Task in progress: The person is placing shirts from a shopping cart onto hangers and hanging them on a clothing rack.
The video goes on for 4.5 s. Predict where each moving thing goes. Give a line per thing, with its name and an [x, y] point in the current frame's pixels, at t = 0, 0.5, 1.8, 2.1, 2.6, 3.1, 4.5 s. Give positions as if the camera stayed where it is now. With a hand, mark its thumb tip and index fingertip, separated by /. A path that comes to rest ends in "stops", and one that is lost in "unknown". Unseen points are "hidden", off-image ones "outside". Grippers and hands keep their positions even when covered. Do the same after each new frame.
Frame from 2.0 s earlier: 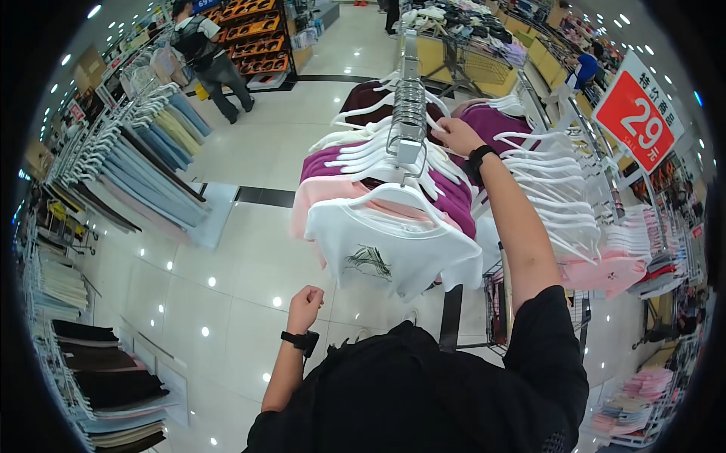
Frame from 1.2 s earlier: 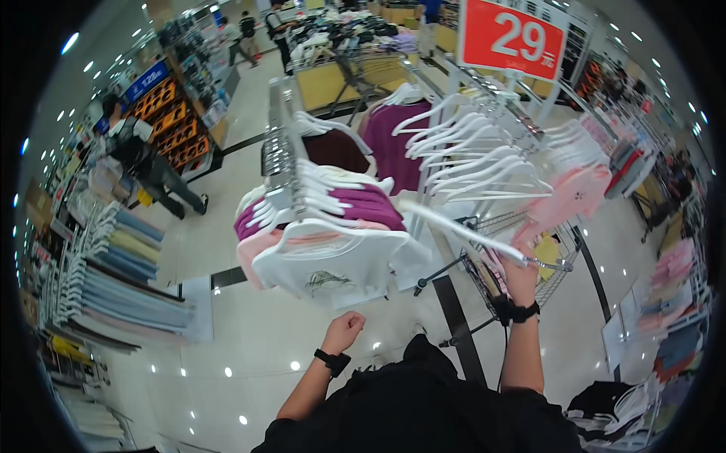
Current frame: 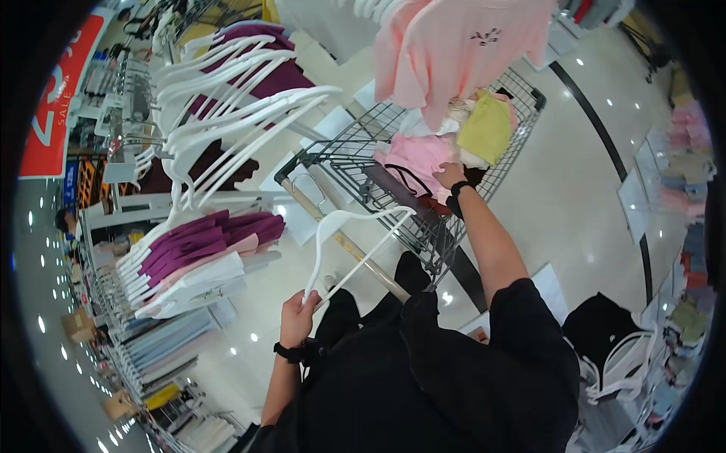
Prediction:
white plastic hanger: [346, 232] [347, 254] [360, 312] [380, 263] [399, 244] [403, 221] [414, 342]
pink shirt with black collar: [414, 164] [414, 164] [414, 164] [414, 164] [414, 166] [416, 156] [446, 337]
left hand: [314, 292]/[317, 302] [318, 311]/[323, 318] [350, 364]/[352, 374] [374, 325]/[375, 337] [405, 303]/[406, 312] [416, 285]/[420, 294] [415, 391]/[423, 384]
right hand: [433, 175]/[441, 166] [417, 197]/[422, 194] [433, 191]/[437, 186] [424, 190]/[422, 174] [422, 175]/[421, 167] [444, 150]/[443, 138] [473, 332]/[447, 335]

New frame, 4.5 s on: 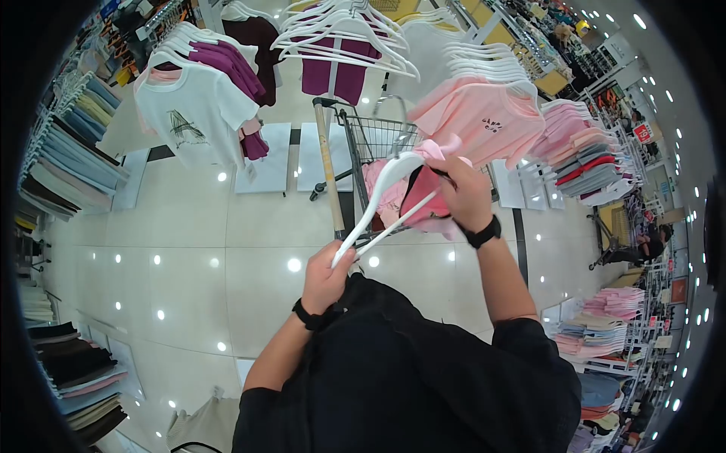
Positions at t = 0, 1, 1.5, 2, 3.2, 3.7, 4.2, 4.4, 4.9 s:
white plastic hanger: [391, 187] [285, 143] [233, 155] [169, 204] [132, 213] [153, 151] [149, 131] [146, 133] [127, 182]
pink shirt with black collar: [417, 190] [306, 110] [285, 153] [198, 193] [169, 193] [178, 127] [158, 135] [155, 151] [127, 174]
left hand: [351, 251]/[353, 258] [332, 153]/[334, 167] [243, 149]/[259, 144] [163, 192]/[175, 199] [134, 200]/[146, 211] [167, 146]/[170, 155] [155, 136]/[158, 133] [150, 147]/[154, 145] [124, 209]/[130, 208]
right hand: [446, 177]/[435, 163] [387, 175]/[385, 167] [364, 213]/[355, 205] [246, 223]/[241, 220] [210, 134]/[205, 125] [207, 85]/[202, 81] [164, 123]/[167, 109] [171, 129]/[168, 128] [138, 153]/[127, 156]

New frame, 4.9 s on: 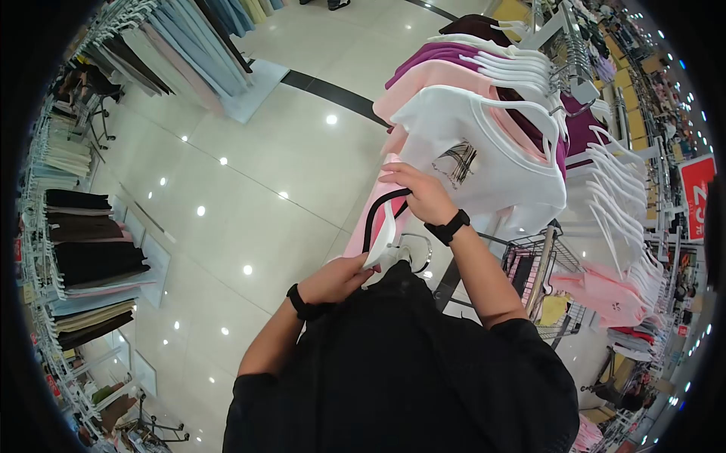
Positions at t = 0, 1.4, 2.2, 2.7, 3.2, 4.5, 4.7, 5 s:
white plastic hanger: [385, 232] [529, 173] [526, 120] [518, 116] stops
pink shirt with black collar: [380, 210] [527, 204] [518, 134] [479, 167] stops
metal shopping cart: [542, 289] [542, 289] [542, 289] [542, 289] [542, 289] [547, 291] [538, 290] [526, 292]
left hand: [371, 274]/[376, 271] [469, 164]/[467, 158] [471, 92]/[481, 85] [364, 162]/[364, 159] [349, 195]/[348, 191] [532, 302]/[525, 306] [525, 297]/[522, 296] [516, 292]/[513, 283]
right hand: [411, 191]/[388, 179] [554, 214]/[559, 198] [562, 162]/[560, 156] [452, 275]/[446, 281] [419, 326]/[413, 327] [448, 382]/[445, 380] [473, 377]/[470, 376] [509, 374]/[506, 373]

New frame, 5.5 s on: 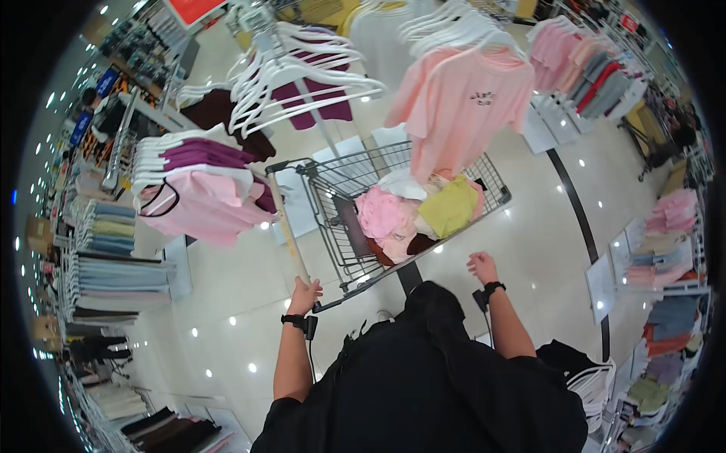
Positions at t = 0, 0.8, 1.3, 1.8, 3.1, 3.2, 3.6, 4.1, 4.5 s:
pink shirt with black collar: [380, 212] [378, 206] [378, 211] [423, 312] [558, 161] [548, 164] [523, 192] [515, 167] [532, 156]
left hand: [318, 279]/[310, 279] [343, 317]/[330, 319] [389, 342]/[379, 344] [404, 310]/[402, 300] [544, 172]/[539, 165] [543, 178]/[539, 171] [518, 201]/[510, 194] [512, 185]/[502, 182] [506, 175]/[498, 173]
right hand: [473, 255]/[470, 256] [396, 221]/[391, 220] [392, 221]/[391, 221] [493, 267]/[488, 273] [561, 156]/[547, 142] [558, 168]/[539, 157] [530, 187]/[519, 185] [516, 155]/[503, 147] [536, 141]/[524, 135]

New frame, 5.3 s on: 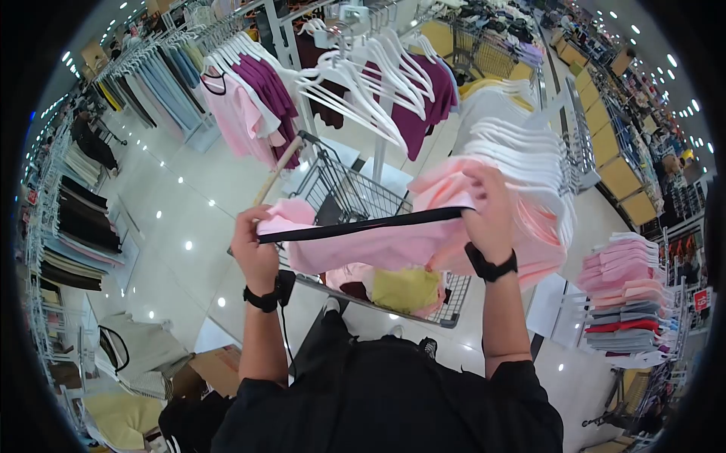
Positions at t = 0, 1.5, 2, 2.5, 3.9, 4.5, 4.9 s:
pink shirt with black collar: [369, 240] [407, 310] [450, 335] [443, 311] [364, 149] [356, 153] [349, 150]
white plastic hanger: [349, 96] [454, 303] [479, 347] [457, 295] [347, 92] [344, 94] [339, 87]
left hand: [270, 231]/[272, 217] [393, 269]/[389, 272] [449, 341]/[458, 325] [412, 313]/[410, 301] [311, 98]/[300, 106] [305, 99]/[292, 106] [276, 100]/[275, 97]
right hand: [464, 200]/[466, 176] [478, 333]/[482, 338] [500, 363]/[505, 365] [513, 323]/[508, 320] [413, 281]/[417, 278] [398, 239]/[403, 236] [400, 128]/[407, 116]

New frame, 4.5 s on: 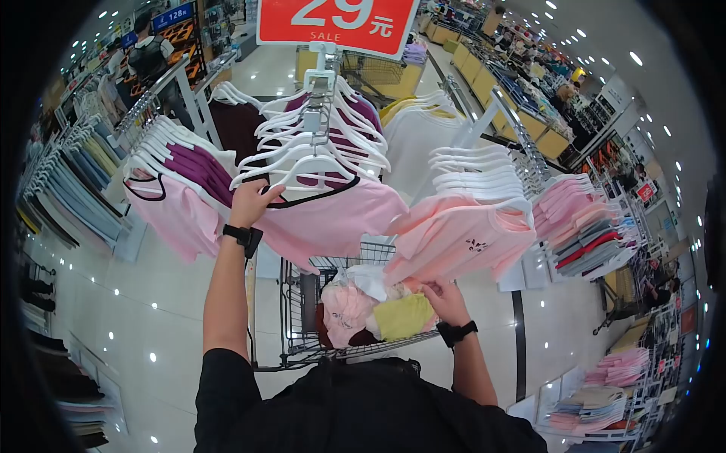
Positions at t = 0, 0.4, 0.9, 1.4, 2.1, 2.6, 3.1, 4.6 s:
white plastic hanger: [297, 156] [297, 156] [309, 153] [413, 172] [447, 306] [383, 306] [383, 319] [386, 334]
cream shirt: hidden hidden hidden hidden [444, 275] [411, 283] [401, 291] [421, 318]
left hand: [281, 188]/[264, 198] [250, 197]/[245, 194] [253, 269]/[252, 271] [296, 273]/[295, 275] [412, 313]/[408, 305] [384, 330]/[375, 339] [383, 354]/[376, 364] [343, 382]/[344, 379]
right hand: [425, 288]/[424, 283] [402, 196]/[402, 182] [348, 189]/[342, 183] [438, 205]/[441, 206] [469, 305]/[472, 315] [418, 293]/[416, 288] [407, 290]/[407, 285] [468, 279]/[451, 265]

